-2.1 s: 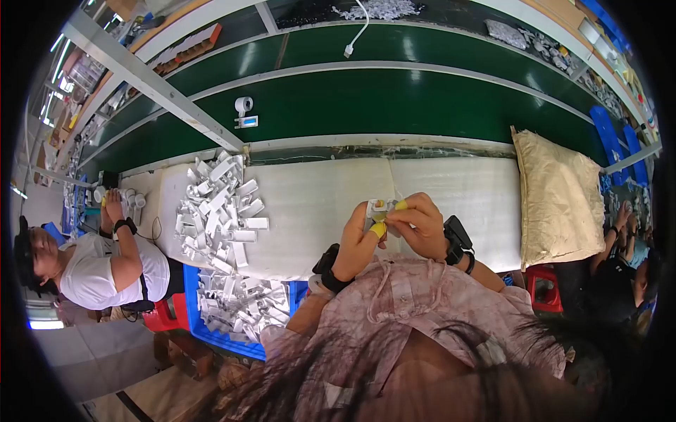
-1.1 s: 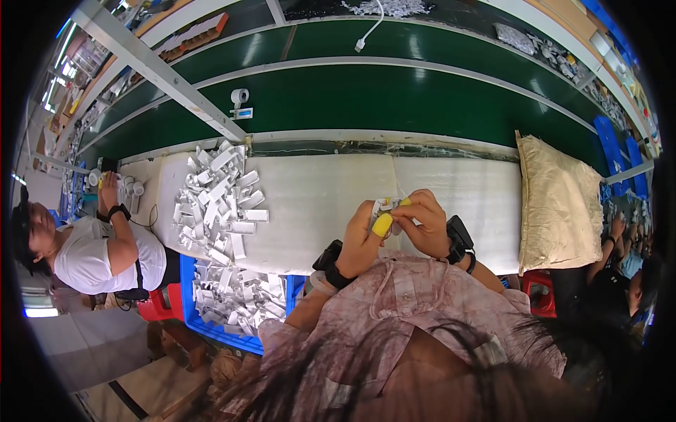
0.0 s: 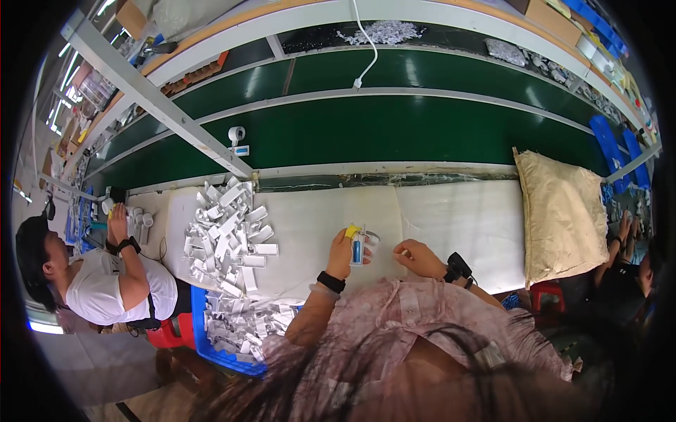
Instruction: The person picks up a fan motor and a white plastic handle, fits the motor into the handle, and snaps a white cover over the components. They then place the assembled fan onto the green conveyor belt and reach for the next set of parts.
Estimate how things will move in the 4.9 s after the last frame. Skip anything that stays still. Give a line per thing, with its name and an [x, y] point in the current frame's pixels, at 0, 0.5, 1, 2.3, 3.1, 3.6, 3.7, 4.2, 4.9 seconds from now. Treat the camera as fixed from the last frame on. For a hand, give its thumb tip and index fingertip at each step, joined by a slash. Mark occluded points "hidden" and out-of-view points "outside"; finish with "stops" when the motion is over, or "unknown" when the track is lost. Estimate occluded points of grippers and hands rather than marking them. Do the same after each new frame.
white handheld fan with blue battery: [361, 247] [333, 156] [327, 166] [393, 232] [376, 236] [375, 240] [376, 243] [357, 224] [347, 229]
left hand: [352, 232]/[360, 230] [319, 149]/[329, 147] [317, 164]/[327, 160] [383, 249]/[385, 234] [380, 247]/[382, 233] [366, 234]/[383, 230] [362, 227]/[385, 223] [343, 207]/[356, 198] [338, 218]/[337, 202]
right hand: [398, 257]/[397, 247] [415, 247]/[415, 254] [414, 249]/[415, 256] [420, 220]/[411, 190] [367, 214]/[372, 202] [363, 221]/[361, 212] [360, 220]/[359, 214] [385, 190]/[374, 184] [375, 239]/[360, 226]

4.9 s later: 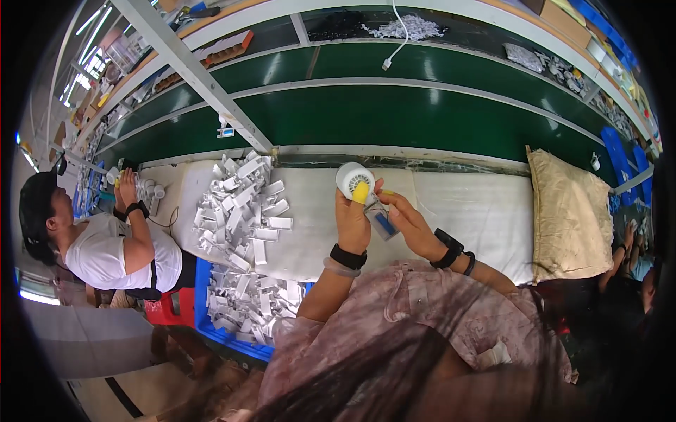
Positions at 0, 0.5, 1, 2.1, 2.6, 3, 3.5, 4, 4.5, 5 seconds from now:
white handheld fan with blue battery: [367, 199] [362, 201] [328, 235] [277, 259] [306, 241] [332, 226] [356, 215] [359, 207] [366, 204] [364, 200]
white plastic handle cover: hidden hidden hidden [349, 219] [367, 211] [362, 234] [375, 228] [376, 219] [382, 216] [385, 215]
left hand: [359, 187]/[358, 174] [355, 188]/[356, 179] [309, 223]/[314, 212] [260, 252]/[268, 244] [291, 231]/[292, 223] [322, 218]/[320, 207] [350, 206]/[345, 198] [357, 201]/[351, 189] [371, 204]/[364, 186] [368, 197]/[363, 174]
right hand: [394, 209]/[379, 198] [374, 236]/[377, 203] [368, 222]/[363, 206] [350, 224]/[357, 226] [368, 223]/[379, 209] [366, 252]/[366, 222] [379, 247]/[381, 218] [380, 238]/[383, 207] [385, 237]/[390, 205] [395, 220]/[385, 220]

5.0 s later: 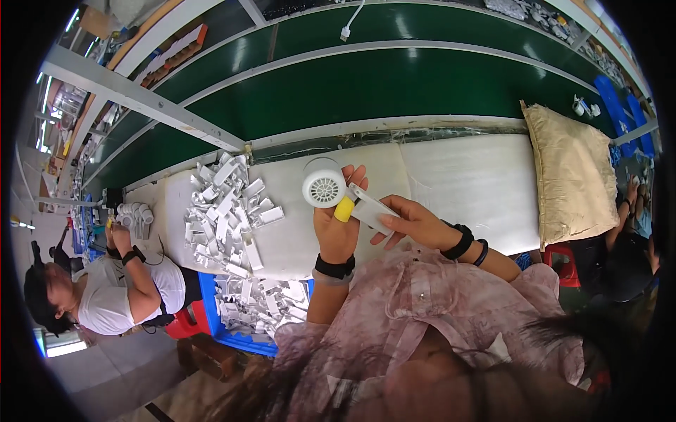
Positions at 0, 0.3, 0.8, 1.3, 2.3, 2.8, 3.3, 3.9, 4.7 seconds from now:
white handheld fan with blue battery: [344, 198] [352, 200] [349, 190] [347, 193] [346, 186] [356, 186] [364, 186] [337, 120] [295, 99]
white plastic handle cover: [371, 211] [381, 210] [374, 198] [365, 201] [371, 199] [380, 201] [387, 202] [347, 139] [293, 110]
left hand: [348, 196]/[338, 169] [356, 204]/[347, 170] [352, 191]/[345, 169] [337, 191]/[341, 170] [347, 183]/[332, 163] [359, 185]/[343, 165] [375, 193]/[366, 170] [334, 139]/[333, 123] [291, 120]/[277, 115]
right hand: [382, 216]/[373, 213] [385, 218]/[370, 218] [374, 223]/[374, 183] [377, 226]/[369, 193] [388, 198]/[378, 206] [389, 204]/[377, 206] [391, 213]/[379, 207] [432, 189]/[426, 200] [438, 182]/[432, 187]

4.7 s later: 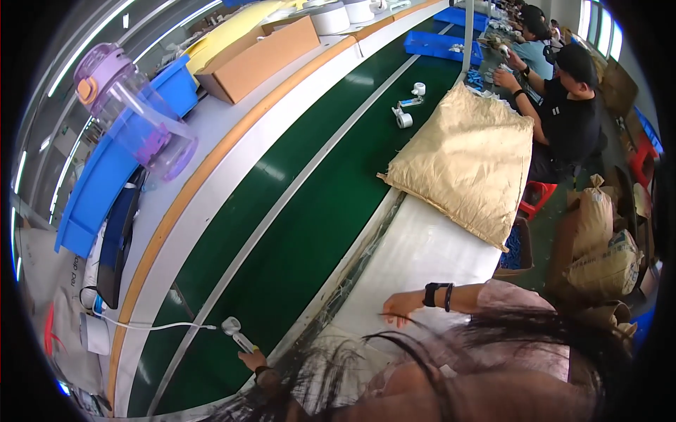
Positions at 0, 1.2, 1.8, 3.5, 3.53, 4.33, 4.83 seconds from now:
white handheld fan with blue battery: [238, 334] [222, 359] stops
white handheld fan with blue battery: [402, 118] [370, 142] [399, 347] outside stops
white plastic handle cover: [244, 343] [229, 367] stops
left hand: [251, 347]/[238, 350] [302, 367]/[307, 365] [384, 344]/[359, 326] [363, 408]/[354, 394] stops
right hand: [384, 314]/[384, 318] [356, 141]/[356, 142] [376, 333]/[367, 331] [373, 401]/[368, 405] stops

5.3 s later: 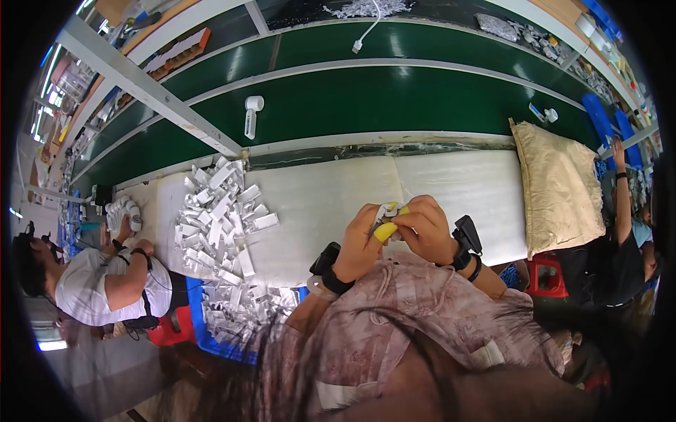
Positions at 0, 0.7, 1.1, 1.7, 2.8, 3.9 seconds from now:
white handheld fan with blue battery: [388, 218] [390, 223] [388, 225] [389, 226] [359, 236] [328, 229]
left hand: [389, 224]/[393, 215] [392, 230]/[395, 218] [394, 235]/[396, 213] [394, 239]/[393, 216] [355, 230]/[366, 225] [313, 239]/[325, 224]
right hand: [397, 226]/[398, 218] [399, 231]/[398, 226] [400, 233]/[400, 228] [399, 234]/[400, 230] [372, 235]/[368, 221] [345, 223]/[319, 186]

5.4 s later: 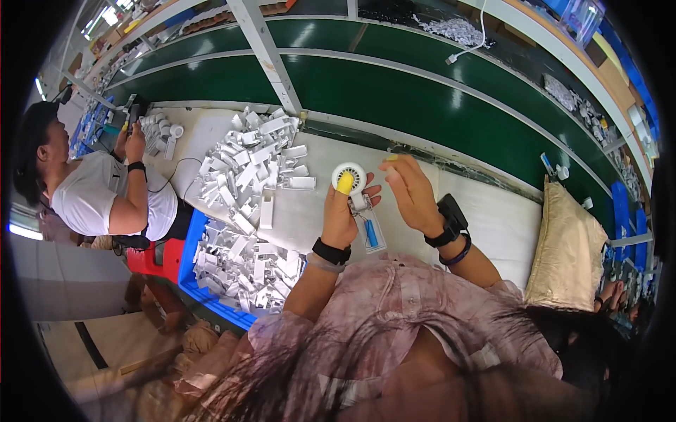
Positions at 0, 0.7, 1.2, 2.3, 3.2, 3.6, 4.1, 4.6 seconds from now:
white handheld fan with blue battery: [358, 200] [338, 204] [259, 267] [265, 214] [312, 180] [313, 176] [319, 171] [337, 179]
white plastic handle cover: [266, 212] [266, 212] [264, 212] [300, 210] [330, 197] [331, 197] [340, 190] [350, 204]
left hand: [346, 177]/[358, 170] [328, 188]/[327, 181] [237, 261]/[242, 252] [246, 203]/[245, 193] [314, 174]/[295, 161] [315, 172]/[297, 155] [318, 167]/[304, 157] [337, 179]/[323, 158]
right hand: [391, 175]/[381, 170] [353, 242]/[348, 210] [282, 223]/[275, 211] [317, 226]/[311, 198] [334, 217]/[332, 183] [347, 192]/[343, 179] [356, 193]/[347, 202] [358, 207]/[348, 214]

